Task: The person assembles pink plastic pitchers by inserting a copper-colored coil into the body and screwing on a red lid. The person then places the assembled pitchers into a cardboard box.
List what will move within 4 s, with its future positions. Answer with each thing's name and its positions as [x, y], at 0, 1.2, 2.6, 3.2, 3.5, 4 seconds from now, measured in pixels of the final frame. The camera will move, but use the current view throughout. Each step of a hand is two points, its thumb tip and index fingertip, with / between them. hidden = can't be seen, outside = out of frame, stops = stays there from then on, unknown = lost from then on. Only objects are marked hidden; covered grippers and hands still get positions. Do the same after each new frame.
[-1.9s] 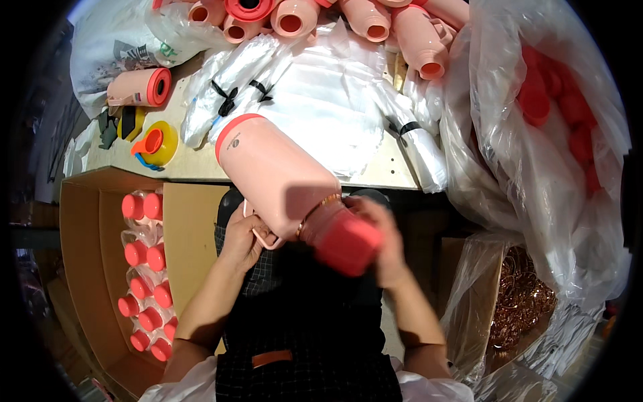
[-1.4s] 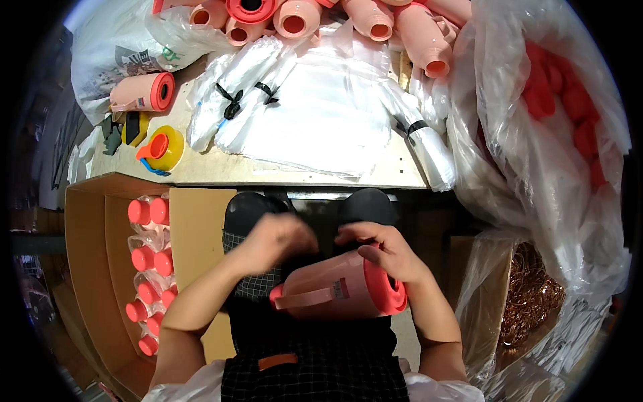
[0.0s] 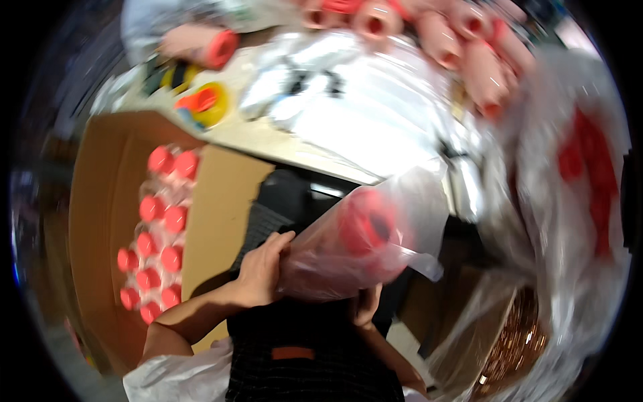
pink plastic pitcher: [337, 246] [133, 204] [136, 224] stops
pink plastic pitcher: [439, 40] [398, 35] [318, 261] [330, 267] [319, 264] [321, 265]
copper ring: hidden hidden hidden [376, 203] [339, 203] [330, 243]
clear plastic bag: [387, 226] [141, 200] hidden hidden hidden hidden
left hand: [293, 271]/[296, 241] [147, 215]/[135, 205] [329, 205]/[335, 189] [332, 190]/[349, 175] [321, 204]/[318, 170] [314, 237]/[310, 222]
right hand: [347, 290]/[358, 272] [407, 34]/[408, 45] [503, 301]/[509, 303] [387, 246]/[393, 241] [343, 234]/[355, 235] [351, 243]/[360, 242]

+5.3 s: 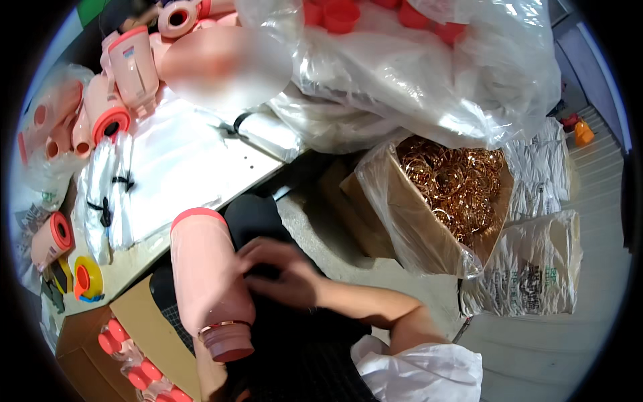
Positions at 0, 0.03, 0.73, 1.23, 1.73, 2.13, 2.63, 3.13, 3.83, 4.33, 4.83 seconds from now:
pink plastic pitcher: [210, 281] [212, 277] [177, 248] [177, 272] [237, 282] [247, 279] [247, 279] [231, 278] [115, 381] [128, 381] [128, 381]
red lid: hidden hidden [303, 70] [244, 316] [231, 346] [231, 345] [230, 344] [230, 343] [125, 389] [118, 360] [118, 360]
copper ring: [224, 326] [227, 320] [204, 259] [228, 309] hidden hidden hidden hidden hidden hidden hidden
clear plastic bag: hidden hidden hidden hidden [163, 177] [192, 176] [208, 197] [220, 237] [103, 380] [125, 379] [125, 379]
cardboard box: [126, 347] [126, 347] [126, 347] [126, 347] [126, 347] [126, 347] [126, 347] [126, 347] [126, 347] [126, 347] [113, 401]
left hand: [206, 304]/[201, 289] [208, 302]/[202, 287] [182, 286]/[173, 268] [178, 322]/[159, 296] [178, 214]/[178, 220] [169, 183]/[179, 185] [187, 200]/[198, 201] [187, 253]/[175, 237] outside/[140, 399] [153, 376]/[158, 379] [111, 345]/[108, 343]
right hand: [255, 269]/[249, 262] [270, 264]/[268, 256] [289, 72]/[306, 51] [260, 319]/[243, 298] [245, 249]/[218, 217] [220, 210]/[223, 203] [227, 191]/[224, 191] [275, 238]/[277, 236] outside/[117, 395] [163, 319]/[158, 312] [75, 317]/[70, 309]

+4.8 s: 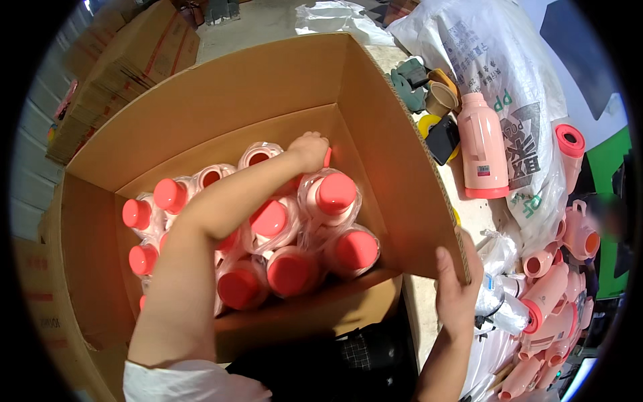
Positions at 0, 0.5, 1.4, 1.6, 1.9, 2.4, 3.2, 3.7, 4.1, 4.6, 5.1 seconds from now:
pink plastic pitcher: [482, 148] [482, 148] [482, 148] [482, 148] [482, 148] [482, 149] outside outside outside outside outside
red lid: [323, 156] [289, 133] [235, 185] stops
red lid: [303, 180] [303, 180] [326, 158] [330, 154] [265, 161] [288, 175] hidden hidden hidden hidden hidden
cardboard box: [256, 206] [258, 205] [281, 204] [289, 197] [292, 216] [277, 286] stops
left hand: [317, 159]/[320, 150] [294, 131]/[275, 108] [322, 179]/[319, 167] [325, 165]/[329, 143] [264, 173]/[264, 138] [297, 307]/[308, 280] outside/[418, 398] outside/[420, 400] outside/[427, 399] outside outside
right hand: [441, 250]/[448, 229] [453, 257]/[450, 249] [440, 254]/[438, 244] [436, 257]/[437, 244] [422, 258]/[435, 227] [482, 168]/[482, 179] outside outside outside outside outside

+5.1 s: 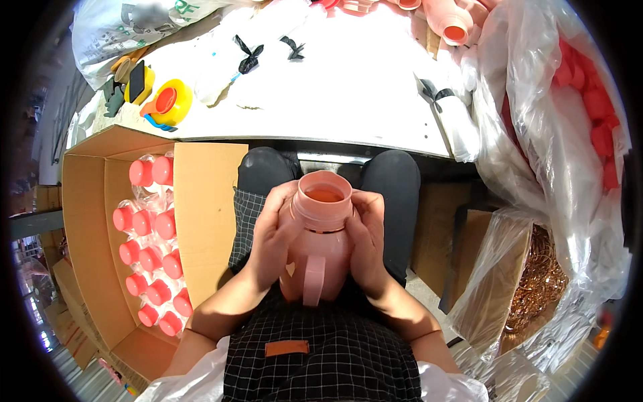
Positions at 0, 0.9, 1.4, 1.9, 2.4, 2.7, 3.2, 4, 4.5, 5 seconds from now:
pink plastic pitcher: [320, 241] [328, 198] [334, 183] [277, 159] [352, 220] [365, 224] [365, 224] [202, 188] [126, 181] [126, 181]
red lid: hidden hidden [600, 126] [314, 241] [283, 276] [117, 178] stops
copper ring: [323, 226] [327, 259] [356, 238] [314, 232] hidden hidden hidden hidden hidden hidden
clear plastic bag: hidden hidden hidden hidden [355, 74] [369, 93] [389, 148] [185, 166] [128, 186] [128, 186]
cardboard box: [149, 241] [149, 241] [149, 241] [149, 241] [149, 241] [149, 241] [149, 241] [149, 241] [149, 241] [134, 326]
left hand: [302, 211]/[307, 186] [306, 220]/[309, 199] [315, 218]/[315, 186] [244, 206]/[246, 169] [345, 109]/[339, 108] [333, 75]/[337, 84] [352, 107]/[358, 125] [201, 258]/[191, 250] [156, 197]/[139, 191] [241, 239]/[231, 210]
right hand: [347, 212]/[348, 198] [454, 212]/[469, 194] [588, 125]/[604, 121] [355, 252]/[367, 207] [406, 210]/[392, 172] [401, 150]/[403, 153] [432, 148]/[436, 151] [248, 268]/[241, 231] [104, 267]/[97, 179] outside

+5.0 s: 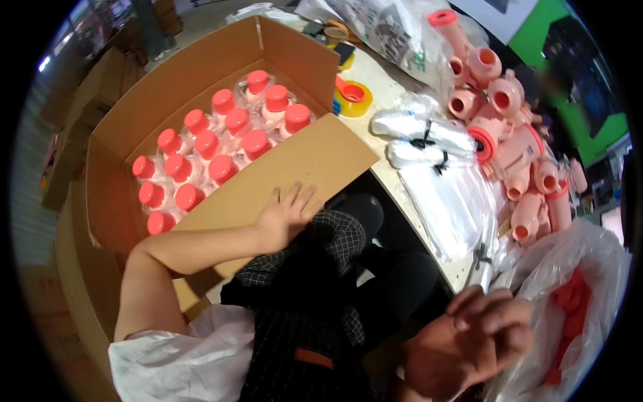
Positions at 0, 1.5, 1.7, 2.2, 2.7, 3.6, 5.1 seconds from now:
cardboard box: [221, 161] [169, 182] [179, 186] [183, 158] [186, 152] [194, 154] [204, 165]
cardboard box: hidden [134, 277] [134, 277] [134, 277] [134, 277] [134, 277] [117, 262]
left hand: [297, 221]/[319, 198] [98, 184]/[87, 182] [141, 203]/[132, 191] [219, 149]/[209, 141] [236, 191]/[228, 186] [223, 164]/[205, 150] [110, 315]/[97, 327]
right hand: [463, 372]/[515, 310] [195, 154]/[192, 125] [147, 173]/[137, 151] [202, 201]/[193, 188] [229, 163]/[234, 156] [232, 195]/[217, 166] [128, 204]/[134, 211]

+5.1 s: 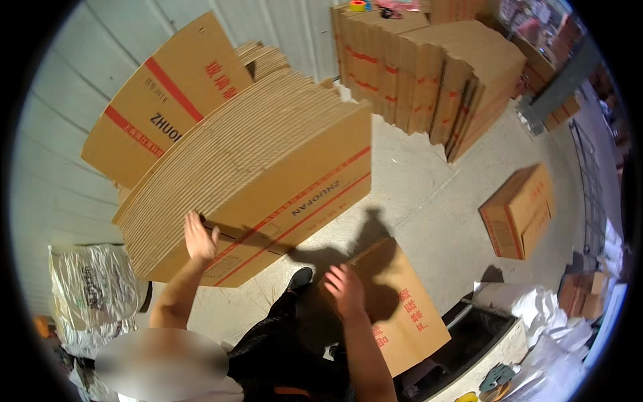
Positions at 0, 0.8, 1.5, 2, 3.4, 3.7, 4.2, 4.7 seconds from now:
cardboard box: [281, 206] [344, 172] [477, 356] [417, 366] [392, 378] [391, 355] [404, 358] [411, 357]
orange and blue tape dispenser: outside outside outside outside outside outside [398, 394] [396, 398]
left hand: [215, 229]/[194, 212] [184, 201]/[183, 173] [450, 328]/[486, 310] [495, 283]/[528, 232] [378, 372]/[416, 364] [353, 355]/[394, 343] [379, 368]/[398, 354] [409, 375]/[407, 368]
right hand: [344, 270]/[339, 264] [341, 301]/[350, 298] outside outside outside outside outside/[407, 401] outside

